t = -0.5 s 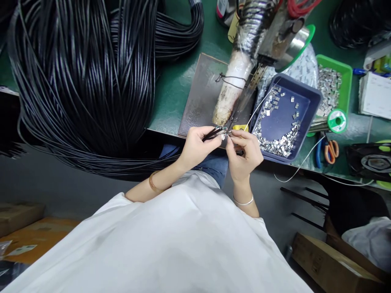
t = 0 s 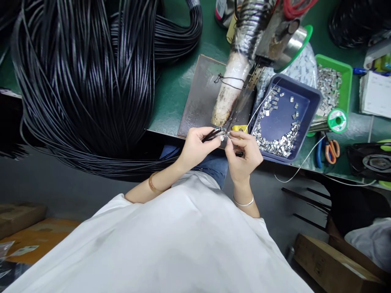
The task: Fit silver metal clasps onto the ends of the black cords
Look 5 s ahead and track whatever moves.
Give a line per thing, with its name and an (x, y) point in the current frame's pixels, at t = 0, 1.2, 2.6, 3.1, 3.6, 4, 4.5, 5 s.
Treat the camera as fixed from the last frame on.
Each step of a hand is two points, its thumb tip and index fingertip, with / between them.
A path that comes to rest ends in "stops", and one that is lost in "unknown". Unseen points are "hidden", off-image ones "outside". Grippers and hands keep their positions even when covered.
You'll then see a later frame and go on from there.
thin silver solder wire: (255, 112) (257, 111) (258, 112) (257, 111) (256, 111) (255, 111) (267, 115) (286, 94)
black cord: (210, 135) (211, 136) (211, 138) (212, 137) (212, 136) (211, 136) (213, 149) hidden
silver metal clasp: (224, 134) (225, 135) (227, 137) (226, 135) (226, 134) (225, 135) (230, 149) hidden
left hand: (225, 138)/(218, 145) (224, 138)/(220, 144) (224, 140)/(221, 144) (225, 139)/(222, 145) (225, 136)/(225, 142) (225, 138)/(224, 143) (227, 153)/(221, 161) (212, 126)/(206, 125)
right hand: (229, 141)/(229, 142) (229, 142)/(229, 143) (256, 147)/(265, 138) (229, 142)/(227, 141) (229, 140)/(228, 140) (228, 143)/(227, 143) (255, 145)/(254, 144) (274, 112)/(276, 118)

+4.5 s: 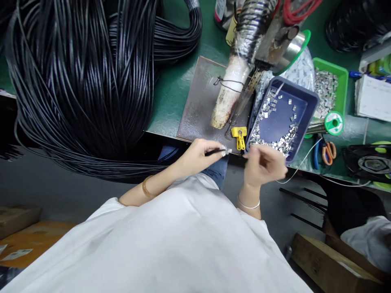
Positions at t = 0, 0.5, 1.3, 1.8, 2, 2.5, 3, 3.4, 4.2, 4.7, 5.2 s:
thin silver solder wire: (266, 118) (284, 97) (289, 106) (282, 110) (250, 113) (253, 114) (253, 112) (254, 115) (257, 114) stops
black cord: hidden (201, 124) (205, 142) (209, 148) (210, 146) (211, 147) (209, 147) (207, 139) (209, 135) stops
silver metal clasp: hidden hidden hidden (262, 141) (228, 145) (224, 147) (222, 145) (224, 141) (224, 136) stops
left hand: (226, 155)/(221, 162) (211, 129)/(205, 127) (220, 145)/(215, 143) (225, 147)/(220, 150) (226, 147)/(220, 149) (224, 149)/(222, 151) (224, 147)/(223, 145) (224, 142)/(218, 147) (224, 137)/(214, 145) (222, 139)/(219, 145) (222, 140)/(221, 143)
right hand: (255, 148)/(253, 147) (272, 114)/(274, 120) (268, 132)/(269, 135) (264, 133)/(265, 138) (235, 147)/(234, 147) (227, 149)/(226, 147) (239, 148)/(237, 145) (232, 148)/(232, 148) (228, 145)/(228, 146) stops

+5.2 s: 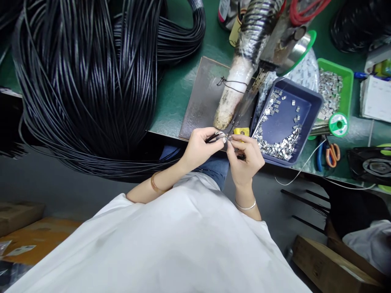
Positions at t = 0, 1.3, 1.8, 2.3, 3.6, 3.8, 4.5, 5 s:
thin silver solder wire: (260, 117) (259, 117) (265, 116) (260, 116) (281, 117) (280, 110) (281, 117) (253, 118)
black cord: (213, 138) (211, 150) (211, 148) (211, 145) (209, 156) hidden hidden hidden
black cord: hidden hidden hidden hidden hidden (197, 126) (220, 146) (218, 149)
silver metal clasp: (227, 137) (226, 152) (229, 149) (229, 143) (232, 166) hidden hidden hidden
silver metal clasp: hidden hidden hidden hidden hidden hidden (273, 147) (230, 144)
left hand: (225, 141)/(223, 144) (223, 155)/(225, 155) (223, 151)/(221, 151) (224, 146)/(225, 146) (223, 154)/(220, 162) (210, 132)/(207, 132) (232, 150)/(223, 150) (234, 152)/(227, 154)
right hand: (230, 145)/(230, 145) (232, 152)/(228, 147) (234, 153)/(230, 145) (243, 150)/(245, 143) (285, 151)/(295, 147) (275, 129)/(279, 132) (277, 138)/(283, 145) (231, 148)/(231, 146)

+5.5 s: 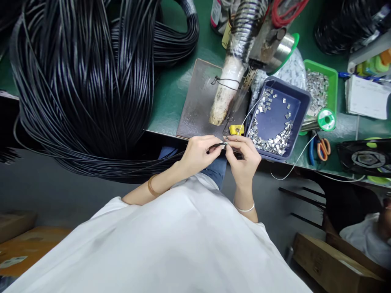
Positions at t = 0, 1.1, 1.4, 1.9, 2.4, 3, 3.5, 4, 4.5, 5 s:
black cord: (215, 146) (208, 136) (208, 134) (207, 131) (208, 134) (209, 135) (209, 137) (209, 138) (206, 141) (208, 137)
silver metal clasp: (224, 144) (222, 138) (222, 134) (222, 132) (223, 133) (224, 134) (223, 135) (224, 137) (220, 143) (222, 134)
left hand: (222, 147)/(220, 152) (225, 136)/(214, 145) (221, 136)/(216, 142) (220, 133)/(215, 140) (220, 136)/(220, 140) (221, 137)/(219, 140) (221, 138)/(223, 140) (221, 139)/(221, 142) (221, 143)/(217, 146) (221, 139)/(221, 139)

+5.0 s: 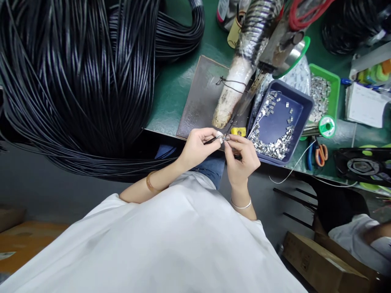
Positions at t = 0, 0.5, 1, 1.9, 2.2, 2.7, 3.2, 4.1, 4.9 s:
thin silver solder wire: (255, 120) (257, 121) (276, 123) (275, 118) (250, 117) (252, 120) (246, 114) (256, 121) (257, 120)
black cord: (210, 140) (210, 140) (214, 152) hidden hidden hidden hidden hidden hidden
black cord: hidden hidden hidden (211, 144) (213, 147) (222, 149) (213, 146) (210, 139) (210, 139)
silver metal clasp: (224, 138) (225, 137) (230, 151) hidden hidden hidden hidden hidden hidden
silver metal clasp: hidden hidden hidden (262, 146) (227, 143) (228, 145) (224, 144) (225, 139) (225, 137)
left hand: (224, 142)/(223, 143) (225, 141)/(224, 142) (225, 153)/(225, 157) (225, 144)/(220, 141) (228, 147)/(224, 151) (225, 149)/(227, 149) (227, 147)/(222, 149) (227, 142)/(223, 141) (224, 141)/(224, 142)
right hand: (227, 144)/(227, 144) (227, 145)/(227, 144) (273, 160)/(273, 158) (264, 141)/(268, 146) (232, 147)/(231, 146) (231, 148)/(229, 148) (236, 147)/(233, 143) (228, 147)/(228, 148) (228, 144)/(227, 144)

